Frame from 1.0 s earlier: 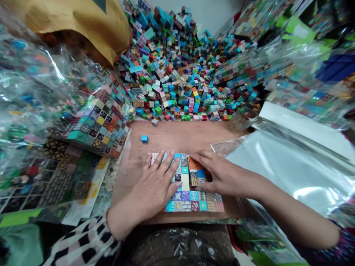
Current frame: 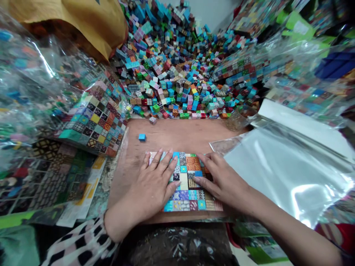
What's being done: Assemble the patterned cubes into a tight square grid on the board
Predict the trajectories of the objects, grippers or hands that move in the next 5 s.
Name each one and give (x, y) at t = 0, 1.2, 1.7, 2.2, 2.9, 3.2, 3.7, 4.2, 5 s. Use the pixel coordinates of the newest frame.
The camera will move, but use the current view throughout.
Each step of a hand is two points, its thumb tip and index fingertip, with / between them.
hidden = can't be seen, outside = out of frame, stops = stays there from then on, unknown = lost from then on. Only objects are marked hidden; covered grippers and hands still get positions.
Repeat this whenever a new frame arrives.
blue cube: (142, 137) (142, 137) (142, 137) (142, 137) (143, 138) (145, 131) (148, 122) (162, 130) (163, 132)
pinkish patterned cube: (153, 120) (153, 120) (153, 120) (153, 120) (153, 120) (153, 120) (154, 120) (167, 130) (167, 130)
left hand: (178, 182)/(177, 161) (179, 183)/(177, 161) (179, 183)/(177, 160) (179, 183)/(177, 161) (147, 143)/(146, 135) (145, 132)/(147, 128) (154, 123)/(153, 120) (165, 132)/(165, 126) (155, 130)/(159, 121)
right hand: (196, 176)/(194, 158) (194, 200)/(196, 166) (189, 202)/(197, 170) (185, 205)/(191, 172) (183, 202)/(190, 173) (184, 201)/(191, 171) (183, 203)/(190, 171) (190, 195)/(191, 169) (164, 132)/(159, 131)

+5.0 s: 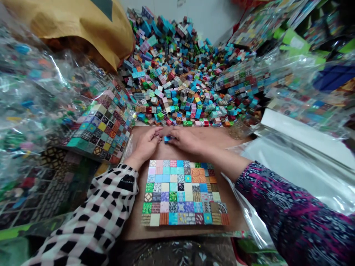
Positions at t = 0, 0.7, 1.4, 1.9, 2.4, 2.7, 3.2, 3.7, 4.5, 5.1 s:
blue cube: (166, 139) (194, 162) stops
pinkish patterned cube: (171, 138) (200, 161) (199, 164) stops
green patterned cube pair: hidden hidden hidden hidden hidden hidden (186, 121) (173, 137) (170, 139) (170, 139)
green and black cube pair: hidden hidden hidden hidden hidden hidden hidden hidden (159, 107) (178, 145)
right hand: (168, 140)/(162, 138) (198, 163)/(192, 162) (197, 163)/(190, 164) (209, 158)/(198, 159) (196, 142)/(197, 143) (186, 126)/(188, 123) (184, 123)/(187, 121) (172, 141)/(171, 136) (163, 115)/(159, 115) (182, 143)/(180, 145)

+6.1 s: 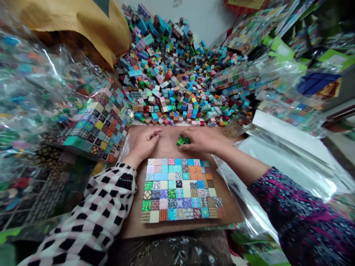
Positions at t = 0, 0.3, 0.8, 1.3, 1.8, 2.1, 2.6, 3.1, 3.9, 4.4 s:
green patterned cube pair: (183, 140) (184, 141) (186, 140) (187, 140) (200, 139) (212, 175) (211, 184) stops
green and black cube pair: (186, 142) (187, 146) (189, 145) (189, 145) (201, 145) (214, 181) (213, 191) stops
right hand: (180, 147)/(180, 140) (185, 140)/(182, 136) (188, 149)/(181, 143) (189, 149)/(182, 142) (200, 149)/(195, 137) (215, 187)/(206, 172) (213, 192)/(202, 179) (215, 227)/(207, 175) (212, 210)/(208, 170) (198, 127)/(198, 115)

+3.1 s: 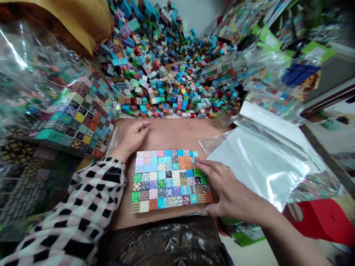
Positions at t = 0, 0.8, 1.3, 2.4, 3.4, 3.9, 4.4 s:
blue, red and pink cube cluster: hidden hidden hidden hidden (167, 128) (160, 133) (161, 137)
left hand: (148, 129)/(151, 124) (147, 129)/(150, 124) (145, 130)/(150, 124) (146, 129)/(151, 125) (153, 134)/(154, 126) (155, 137)/(156, 130) (157, 141)/(158, 135)
right hand: (202, 211)/(195, 164) (199, 197)/(195, 159) (187, 119)/(187, 107) (179, 108)/(177, 98) (170, 131)/(169, 127) (162, 139)/(160, 135) (163, 147)/(159, 133)

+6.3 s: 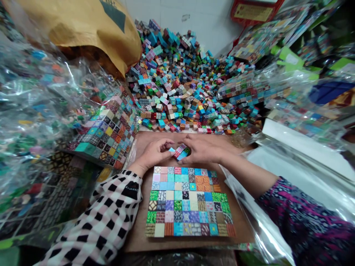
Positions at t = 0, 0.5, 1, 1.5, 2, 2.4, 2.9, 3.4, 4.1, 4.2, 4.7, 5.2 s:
brown and dark blue cube bunch: hidden hidden hidden (185, 122) (185, 128) (172, 134) (167, 134) (166, 139) stops
left hand: (174, 153)/(175, 145) (173, 151)/(174, 146) (173, 152)/(174, 149) (172, 149)/(173, 148) (172, 149)/(174, 147) (167, 141)/(168, 132) (165, 139)/(168, 129) (162, 139)/(165, 133) (169, 143)/(168, 135) stops
right hand: (180, 163)/(178, 147) (180, 162)/(178, 153) (178, 156)/(178, 150) (180, 127)/(184, 121) (184, 134)/(181, 129) (170, 140)/(169, 132) (168, 140)/(165, 133) (170, 140)/(166, 131) (187, 128)/(183, 127) (197, 125)/(194, 125) (200, 129)/(201, 131) (201, 129)/(202, 128)

